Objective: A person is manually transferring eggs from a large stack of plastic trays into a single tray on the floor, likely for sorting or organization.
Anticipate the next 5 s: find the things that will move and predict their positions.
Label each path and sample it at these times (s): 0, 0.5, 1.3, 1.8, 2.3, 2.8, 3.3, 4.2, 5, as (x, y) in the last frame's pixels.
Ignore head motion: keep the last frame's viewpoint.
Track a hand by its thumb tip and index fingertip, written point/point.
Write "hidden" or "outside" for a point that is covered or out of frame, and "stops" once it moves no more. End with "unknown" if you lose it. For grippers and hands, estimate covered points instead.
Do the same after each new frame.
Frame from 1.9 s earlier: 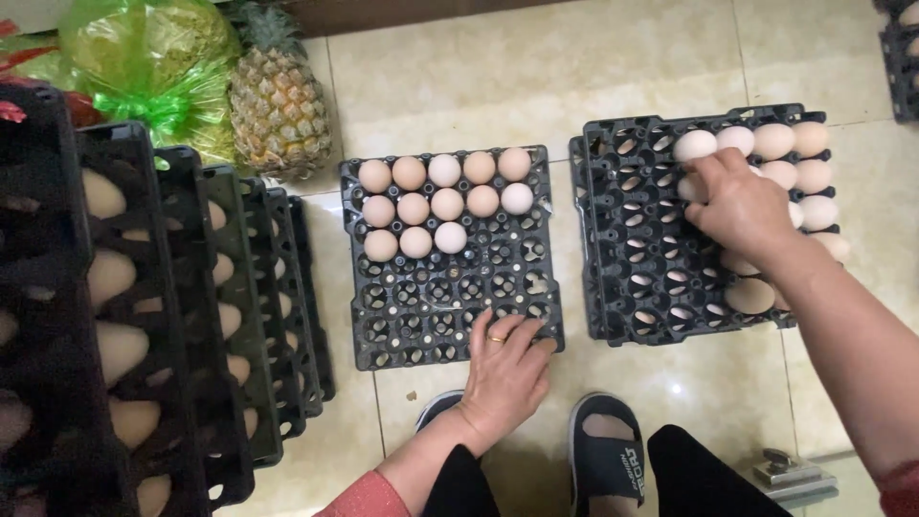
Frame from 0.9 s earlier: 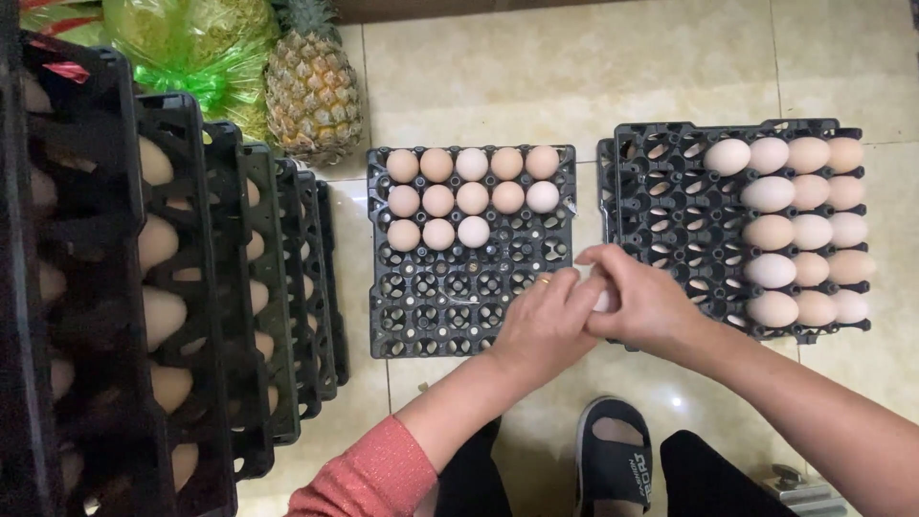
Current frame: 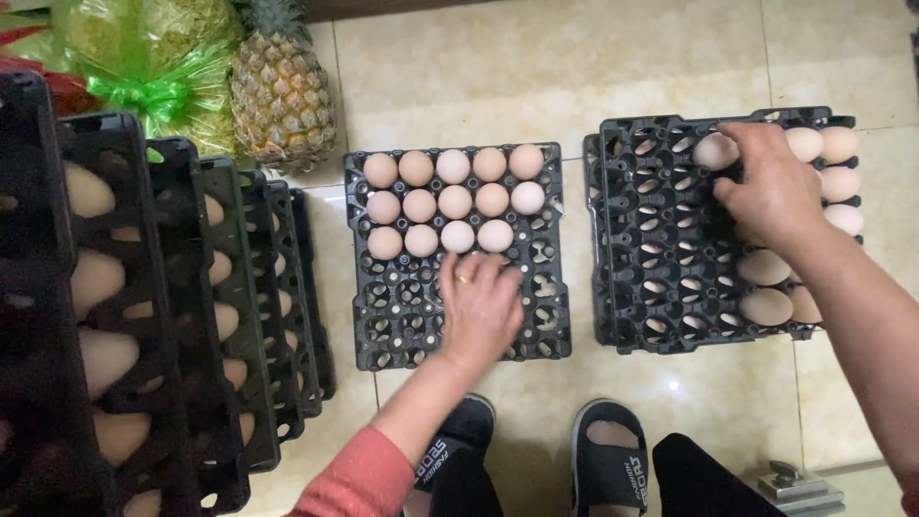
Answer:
pale pink egg: (715, 151) (717, 143) (536, 228) stops
pinkish beige egg: (765, 306) (765, 306) (765, 306) (765, 306) (764, 296) (707, 260) (539, 263) stops
pale pink egg: (762, 267) (762, 267) (762, 267) (762, 267) (762, 267) (762, 267) (762, 267) (768, 259) (534, 301)
left hand: (511, 296)/(517, 274) (544, 368)/(553, 353) (514, 302)/(518, 286) (512, 294)/(515, 265) (560, 367)/(568, 330) (536, 411)/(544, 384) (520, 421)/(523, 404) (540, 404)/(552, 384) (541, 315)/(536, 278)
right hand: (729, 188)/(726, 127) (718, 171)/(732, 107) (569, 256)/(565, 202) (750, 242)/(770, 202) (752, 298)/(776, 278) (685, 269)/(709, 238) (543, 272)/(539, 244) (759, 262)/(805, 255) (587, 333)/(591, 291)

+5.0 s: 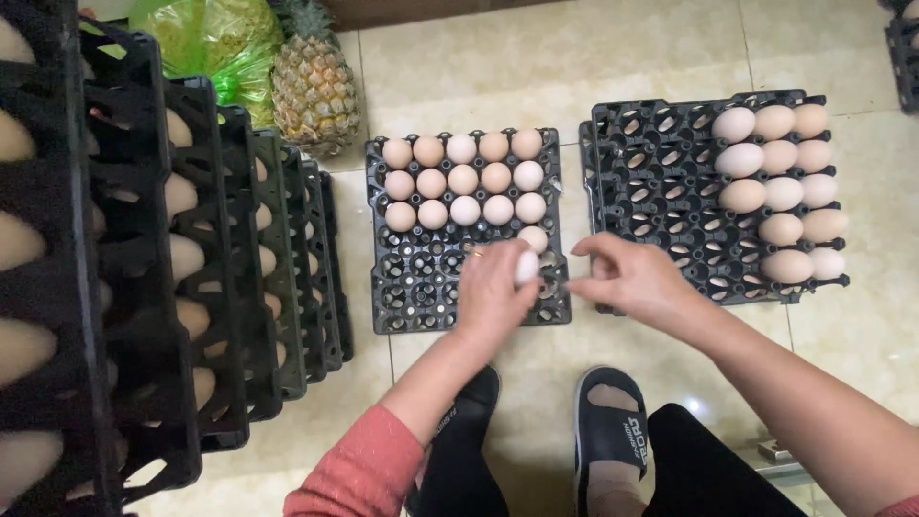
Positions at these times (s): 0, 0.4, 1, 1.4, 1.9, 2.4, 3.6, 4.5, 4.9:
pale pink egg: (526, 267) (507, 241) (490, 240) stops
light brown egg: (741, 195) (741, 195) (741, 195) (730, 193) (625, 262) (526, 287) (457, 242) stops
pale pink egg: (738, 159) (738, 159) (738, 159) (738, 159) (738, 159) (738, 159) (730, 152) (593, 265) (498, 287)
left hand: (534, 284)/(528, 248) (515, 258)/(510, 227) (532, 312)/(534, 280) (549, 331)/(561, 301) (579, 316)/(587, 262) (532, 312)/(532, 273) (500, 294)/(493, 254) (557, 313)/(555, 252) (504, 307)/(497, 272)
right hand: (574, 293)/(578, 259) (652, 256)/(654, 238) (725, 216)/(749, 193) (725, 199)/(760, 199) (615, 289)/(634, 250) (536, 313)/(538, 272) (725, 167)/(756, 151) (584, 293)/(606, 254) (529, 314)/(529, 272)

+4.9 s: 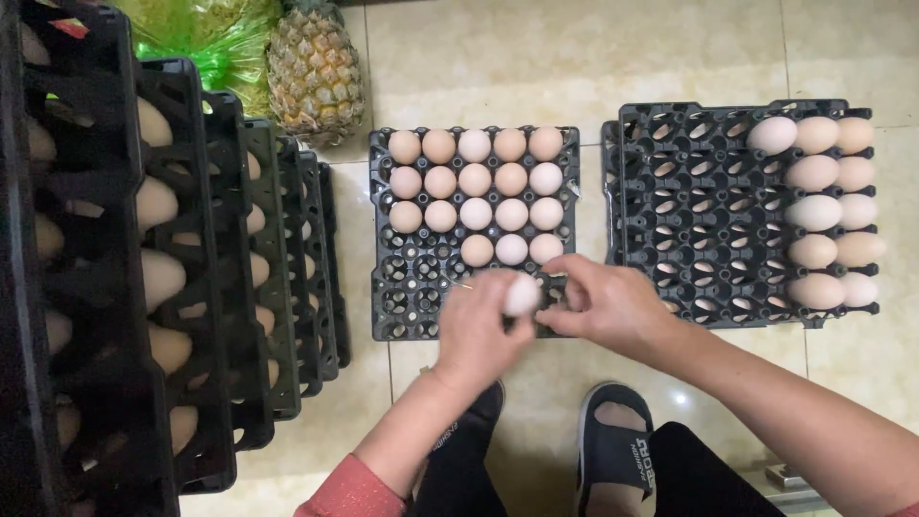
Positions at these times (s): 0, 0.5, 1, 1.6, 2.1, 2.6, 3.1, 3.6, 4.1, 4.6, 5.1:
pale pink egg: (521, 294) (442, 257) (446, 233) stops
pale pink egg: (771, 135) (771, 135) (771, 135) (739, 165) (563, 323) (416, 246) (414, 231) stops
light brown egg: (817, 292) (817, 292) (817, 292) (817, 292) (817, 292) (817, 292) (817, 292) (792, 266) (822, 253) (611, 319) (556, 266)
left hand: (524, 314)/(521, 278) (450, 274)/(434, 245) (484, 297)/(475, 256) (529, 321)/(532, 276) (554, 353)/(565, 302) (428, 262)/(407, 230) (423, 267)/(400, 234) (490, 301)/(482, 265) (528, 326)/(533, 285) (595, 347)/(610, 304) (553, 282)/(561, 251)
right hand: (551, 324)/(552, 277) (612, 272)/(617, 242) (774, 153)/(767, 83) (730, 193)/(763, 119) (562, 357)/(548, 276) (607, 311)/(604, 259) (689, 270)/(692, 226) (781, 272)/(813, 273) (803, 264)/(855, 260) (581, 350)/(599, 310) (682, 269)/(682, 256)

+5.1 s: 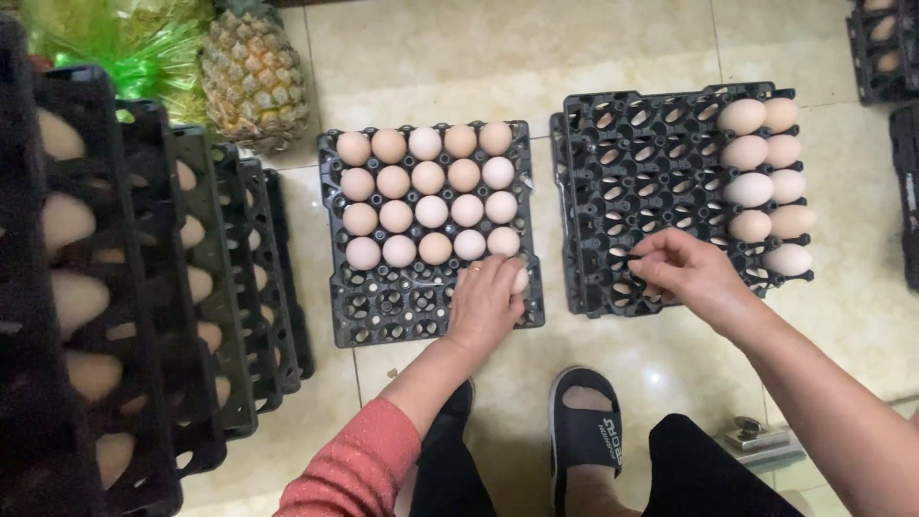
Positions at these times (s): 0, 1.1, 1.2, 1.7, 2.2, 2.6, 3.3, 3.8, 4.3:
light brown egg: (750, 225) (754, 230) (751, 232) (767, 226) (556, 336) (478, 287) (461, 281) stops
off-white egg: (748, 190) (748, 190) (748, 190) (748, 190) (748, 190) (748, 190) (740, 185) (746, 187) (578, 303)
left hand: (517, 292)/(521, 261) (567, 368)/(583, 339) (566, 369)/(583, 340) (565, 368)/(580, 338) (562, 359)/(559, 334) (483, 301)/(481, 277) (508, 376)/(510, 341) (519, 371)/(527, 345) (555, 357)/(555, 301)
right hand: (637, 269)/(638, 256) (755, 228)/(784, 212) (747, 233)/(769, 223) (758, 239)/(785, 214) (563, 362)/(555, 290) (582, 336)/(573, 282) (723, 207)/(747, 175) (732, 199)/(757, 179) (577, 328)/(572, 273)

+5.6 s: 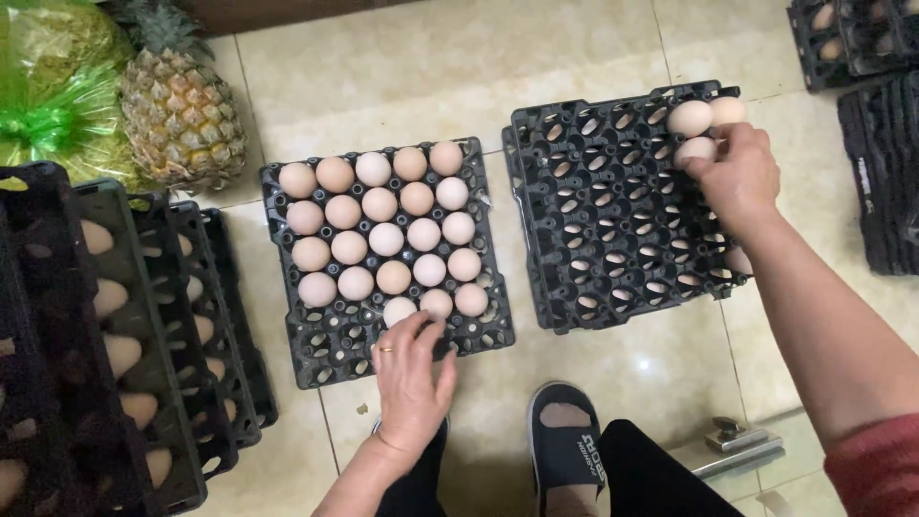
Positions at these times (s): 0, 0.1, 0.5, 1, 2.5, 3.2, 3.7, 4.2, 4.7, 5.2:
pinkish beige egg: (695, 152) (690, 153) (712, 149) (524, 334) (367, 309) stops
light brown egg: (689, 118) (689, 118) (689, 118) (689, 118) (670, 106) (634, 177) (458, 363) (332, 334) (333, 314) (333, 314)
left hand: (451, 355)/(439, 321) (458, 356)/(448, 323) (475, 364)/(470, 329) (522, 377)/(516, 324) (415, 367)/(402, 332) (450, 361)/(444, 317) (478, 369)/(468, 327) (364, 334)/(332, 316) (420, 441)/(402, 417) (439, 459)/(439, 444)
right hand: (688, 162)/(717, 137) (681, 160)/(707, 140) (705, 156)/(733, 135) (522, 366)/(516, 298) (685, 136)/(685, 62) (632, 200)/(652, 121) (475, 376)/(461, 295) (507, 335)/(495, 296) (547, 349)/(539, 310) (604, 377)/(599, 332)

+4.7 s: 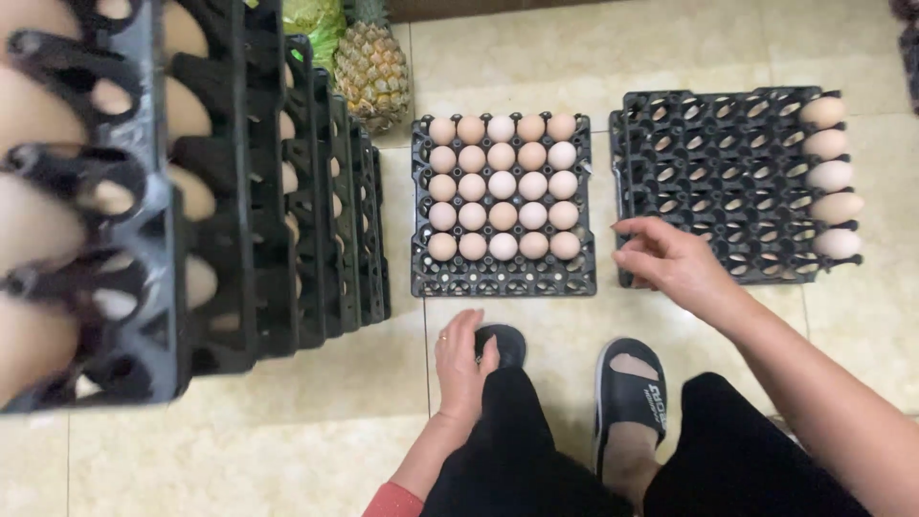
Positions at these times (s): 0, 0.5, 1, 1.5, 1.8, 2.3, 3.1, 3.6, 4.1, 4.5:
pale pink egg: (837, 244) (837, 244) (830, 217) (852, 192) (692, 186) (553, 250) stops
long beige egg: (836, 208) (836, 208) (836, 208) (836, 208) (836, 208) (836, 208) (822, 188) (849, 181) (632, 211) (519, 252)
left hand: (494, 339)/(484, 311) (514, 339)/(517, 321) (572, 252)/(584, 232) (588, 273)/(606, 260) (588, 260)/(601, 227) (562, 254)/(559, 232) (555, 265)/(564, 242) (574, 277)/(590, 248) (617, 245)/(608, 189) (530, 259)/(519, 224)
right hand: (622, 259)/(618, 230) (672, 289)/(671, 258) (836, 210)/(839, 220) (882, 177)/(884, 175) (720, 177)/(703, 162) (563, 250)/(563, 215) (841, 167)/(861, 148) (848, 176)/(881, 162) (663, 187)/(645, 182) (617, 216)/(604, 214)

